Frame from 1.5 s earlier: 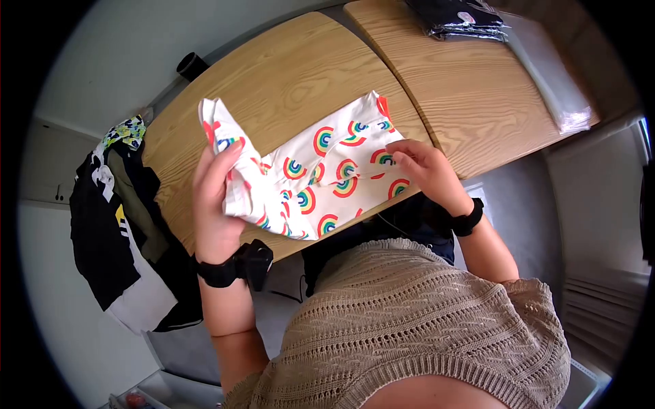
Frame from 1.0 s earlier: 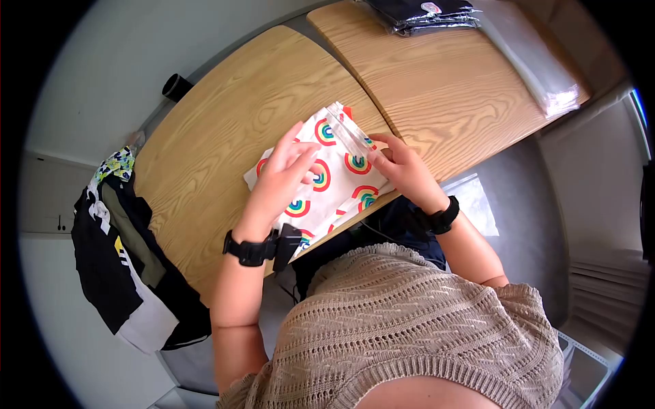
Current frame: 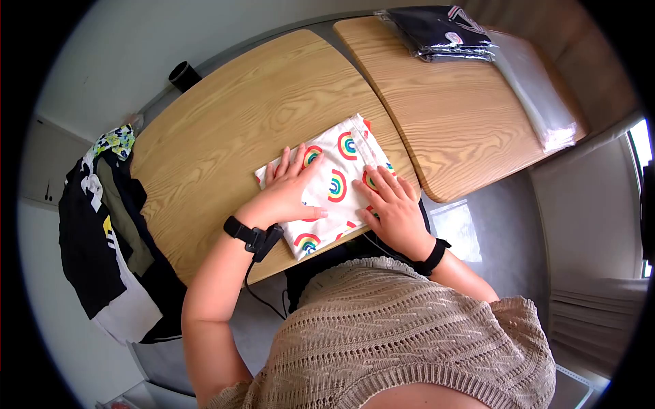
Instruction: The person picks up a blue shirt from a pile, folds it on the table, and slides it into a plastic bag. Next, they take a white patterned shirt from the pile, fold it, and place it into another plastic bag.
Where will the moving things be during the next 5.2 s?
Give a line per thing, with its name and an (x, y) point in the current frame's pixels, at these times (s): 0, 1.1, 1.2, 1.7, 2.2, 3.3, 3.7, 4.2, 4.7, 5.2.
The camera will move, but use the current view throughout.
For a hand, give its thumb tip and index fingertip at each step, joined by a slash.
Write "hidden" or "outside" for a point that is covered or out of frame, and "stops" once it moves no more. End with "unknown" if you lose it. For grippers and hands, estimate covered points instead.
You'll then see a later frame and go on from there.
white rainbow-patterned shirt: (330, 187) (299, 154) (299, 154) (299, 154) (299, 154) (289, 163) (361, 147) (423, 137) (425, 141) (419, 149)
clear plastic bag: hidden (534, 85) (533, 84) (464, 59) (290, 170) (230, 215) (248, 206) (271, 168) stops
left hand: (318, 213)/(319, 155) (306, 212)/(293, 175) unknown
right hand: (362, 210)/(359, 180) (544, 113)/(545, 115) (544, 105)/(545, 108) (436, 108)/(439, 117) (310, 262)/(316, 258) (309, 139)/(323, 125) (387, 115)/(386, 105) (452, 121)/(451, 116) (457, 117)/(453, 118) (444, 131)/(445, 126)

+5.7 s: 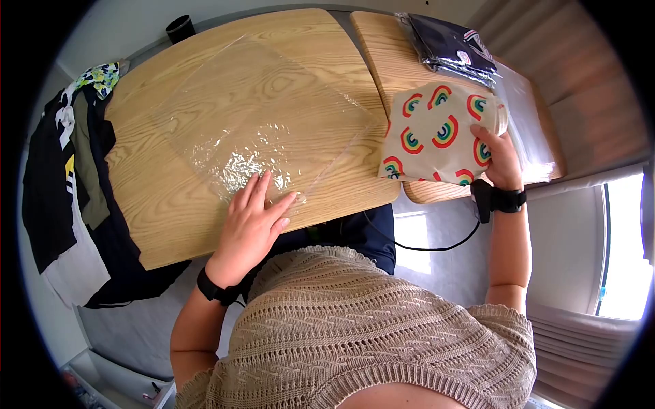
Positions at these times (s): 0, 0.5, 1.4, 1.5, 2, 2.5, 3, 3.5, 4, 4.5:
white rainbow-patterned shirt: (440, 135) (411, 166) (340, 181) (329, 181) (321, 166) (312, 156) (290, 143) (241, 129) (239, 155) (231, 127)
clear plastic bag: (258, 128) (255, 127) (254, 117) (253, 113) (233, 117) (224, 116) (221, 119) (207, 131) (224, 138) (217, 104)
left hand: (282, 218)/(289, 187) (273, 204)/(283, 175) (264, 189)/(267, 148) (264, 188)/(269, 148) (260, 193)/(262, 154) (264, 195)/(265, 155) (265, 193)/(266, 154) (256, 196)/(254, 152) (206, 236)/(197, 237) (126, 154)/(120, 177)
right hand: (475, 125)/(471, 109) (452, 158)/(439, 121) (370, 150)/(357, 141) (357, 149)/(341, 142) (341, 140)/(329, 126) (321, 112)/(315, 105) (334, 176)/(325, 136) (282, 138)/(271, 113) (314, 120)/(326, 133) (341, 44)/(336, 59)

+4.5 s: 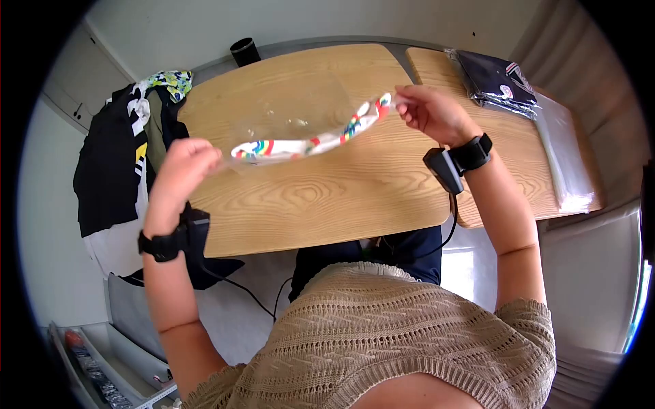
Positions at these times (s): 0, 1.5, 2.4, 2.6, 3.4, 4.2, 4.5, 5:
white rainbow-patterned shirt: (312, 143) (341, 121) stops
clear plastic bag: (302, 123) (349, 173) (347, 176) (344, 173) (357, 182) (351, 185) (348, 174) (349, 163)
left hand: (216, 149)/(208, 166) (263, 180)/(266, 168) (293, 176)/(295, 150) (266, 199)/(267, 176) (331, 251)/(340, 222) (327, 221)/(328, 213) (339, 220)/(343, 210) (305, 202)/(297, 177)
right hand: (400, 84)/(397, 96) (430, 139)/(423, 136) (369, 94)/(378, 84) (418, 140)/(420, 130) (433, 216)/(431, 207) (369, 258)/(357, 244) (332, 208)/(322, 175) (318, 183)/(315, 168)

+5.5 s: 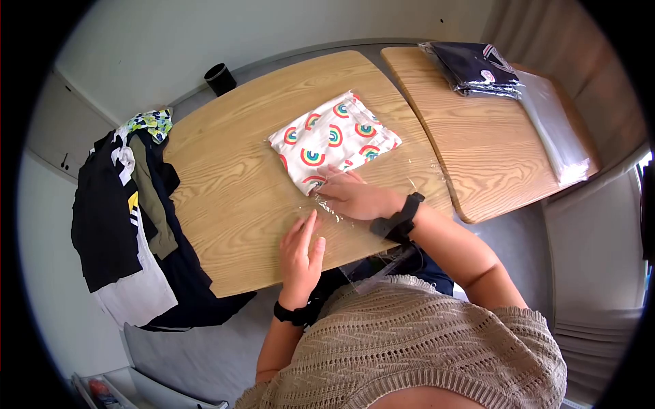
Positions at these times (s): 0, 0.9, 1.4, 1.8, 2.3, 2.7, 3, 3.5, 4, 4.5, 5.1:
white rainbow-patterned shirt: (334, 140) (333, 178) stops
clear plastic bag: (353, 179) (361, 187) (353, 207) (349, 209) (349, 204) (343, 186) (342, 175) (342, 171) (337, 173) (329, 182) (329, 182)
left hand: (322, 236)/(313, 209) (318, 235)/(325, 218) (289, 251)/(300, 223) (287, 243)/(295, 230) (273, 222)/(289, 235) (274, 200)/(286, 223) (272, 193)/(287, 219) (275, 196)/(288, 219) (275, 201)/(288, 222) (326, 189)/(316, 157) unknown
right hand: (330, 205)/(316, 189) (455, 198)/(450, 178) (435, 198)/(406, 178) (426, 201)/(409, 189) (424, 189)/(421, 190) (418, 159)/(421, 176) (412, 149)/(418, 171) (423, 163)/(428, 169) (368, 177)/(361, 153) (343, 181)/(334, 159) (336, 192)/(331, 163)

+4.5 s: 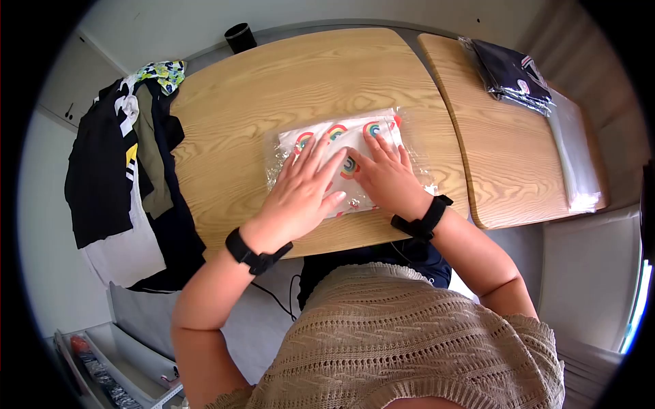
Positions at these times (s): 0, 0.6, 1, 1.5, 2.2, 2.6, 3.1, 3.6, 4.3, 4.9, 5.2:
white rainbow-patterned shirt: (343, 164) (343, 164) (343, 164) (343, 164) (343, 164) (343, 164) (344, 171) (338, 209) (348, 190) stops
clear plastic bag: (345, 162) (345, 162) (345, 162) (345, 162) (345, 162) (345, 162) (343, 168) (337, 202) (348, 190) stops
right hand: (357, 172)/(352, 146) (346, 181)/(347, 149) (346, 182)/(346, 149) (344, 184)/(336, 142) (340, 176)/(333, 134) (414, 223)/(407, 209) (415, 222)/(415, 188) (440, 205)/(443, 202) (379, 190)/(369, 152) (366, 201)/(355, 161) (402, 157)/(399, 135)

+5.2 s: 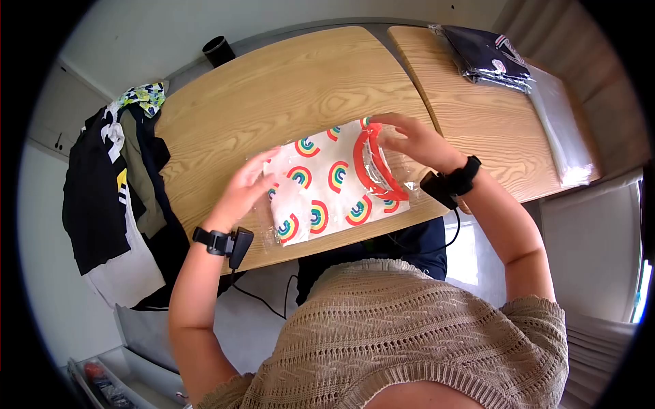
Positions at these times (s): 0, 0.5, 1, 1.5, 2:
white rainbow-patterned shirt: (334, 181) (330, 181) (352, 142) (358, 146) (425, 135)
clear plastic bag: (334, 181) (330, 181) (352, 143) (359, 147) (423, 139)
left hand: (277, 174)/(278, 147) (251, 185)/(251, 186) (287, 162)/(283, 160) (291, 167)/(290, 169) (277, 207)/(275, 194)
right hand: (379, 139)/(374, 119) (397, 178)/(407, 182) (442, 137)/(426, 141) (403, 155)/(383, 158) (469, 115)/(452, 107)

